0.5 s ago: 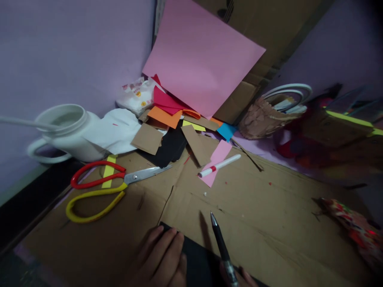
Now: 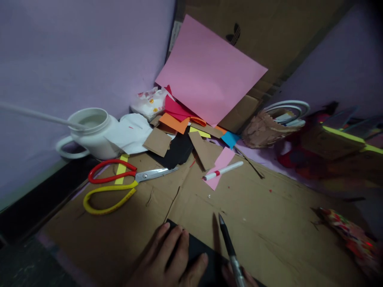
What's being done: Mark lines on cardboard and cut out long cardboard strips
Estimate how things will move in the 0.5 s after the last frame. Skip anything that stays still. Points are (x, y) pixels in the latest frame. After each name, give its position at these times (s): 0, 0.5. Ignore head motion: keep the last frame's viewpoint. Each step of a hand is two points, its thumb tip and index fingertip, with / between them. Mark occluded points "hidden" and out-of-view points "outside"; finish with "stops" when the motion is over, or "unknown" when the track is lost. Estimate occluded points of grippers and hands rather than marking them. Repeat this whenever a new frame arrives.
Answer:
left hand: (187, 272)/(205, 256) (197, 286)/(200, 254)

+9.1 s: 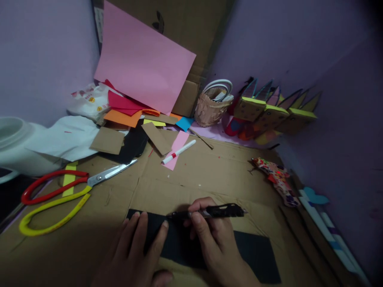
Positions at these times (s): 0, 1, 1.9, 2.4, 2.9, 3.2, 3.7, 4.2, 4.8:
black and silver pen: (208, 212) (215, 217) (222, 219) (232, 222) (231, 223) (231, 222) (231, 223) (233, 224) (239, 223)
right hand: (194, 214)/(185, 212) (201, 219)/(194, 214) (208, 220)/(201, 217) (216, 221)/(209, 219) (216, 222)/(209, 221) (216, 221)/(209, 219) (217, 223)/(210, 220) (219, 224)/(212, 222) (225, 223)/(217, 222)

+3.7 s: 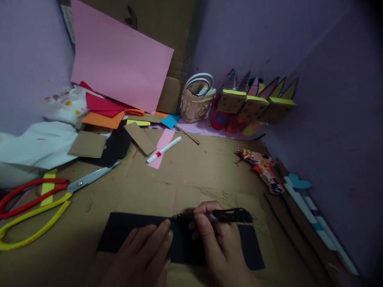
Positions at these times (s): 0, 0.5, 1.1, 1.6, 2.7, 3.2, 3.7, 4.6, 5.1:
black and silver pen: (213, 216) (215, 217) (220, 216) (225, 218) (238, 221) (246, 223) (247, 223) (251, 222) (257, 223)
left hand: (165, 250)/(173, 235) (162, 253)/(177, 237) (149, 252)/(181, 237) (149, 251)/(179, 236) (156, 251)/(186, 237) (156, 253)/(186, 238) (179, 249)/(195, 242) (177, 248)/(198, 241) (176, 248)/(198, 243)
right hand: (199, 218)/(192, 216) (201, 219)/(195, 217) (206, 217)/(199, 217) (211, 218)/(204, 217) (223, 220)/(215, 221) (231, 219)/(223, 222) (233, 219)/(225, 223) (239, 217)/(228, 222) (243, 218)/(232, 221)

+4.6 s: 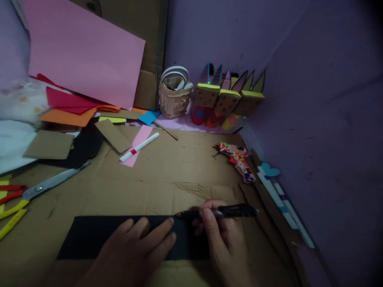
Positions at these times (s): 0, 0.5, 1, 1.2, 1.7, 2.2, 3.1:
black and silver pen: (217, 212) (223, 213) (225, 219) (226, 220) (230, 219) (234, 221) (230, 219)
left hand: (150, 246)/(174, 237) (149, 246)/(174, 238) (161, 251)/(170, 245) (163, 253)/(170, 248) (162, 254)/(171, 247) (160, 252)/(171, 246) (164, 255)/(171, 252)
right hand: (206, 208)/(198, 214) (210, 209)/(202, 214) (199, 215)/(203, 219) (195, 216)/(203, 218) (200, 213)/(208, 215) (204, 214)/(213, 216) (200, 213)/(209, 216)

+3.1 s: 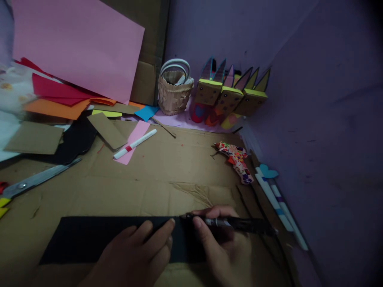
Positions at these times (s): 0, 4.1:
black and silver pen: (228, 222) (247, 220)
left hand: (158, 256)/(165, 253) (165, 251)/(179, 258)
right hand: (196, 215)/(206, 219) (218, 215)/(227, 217)

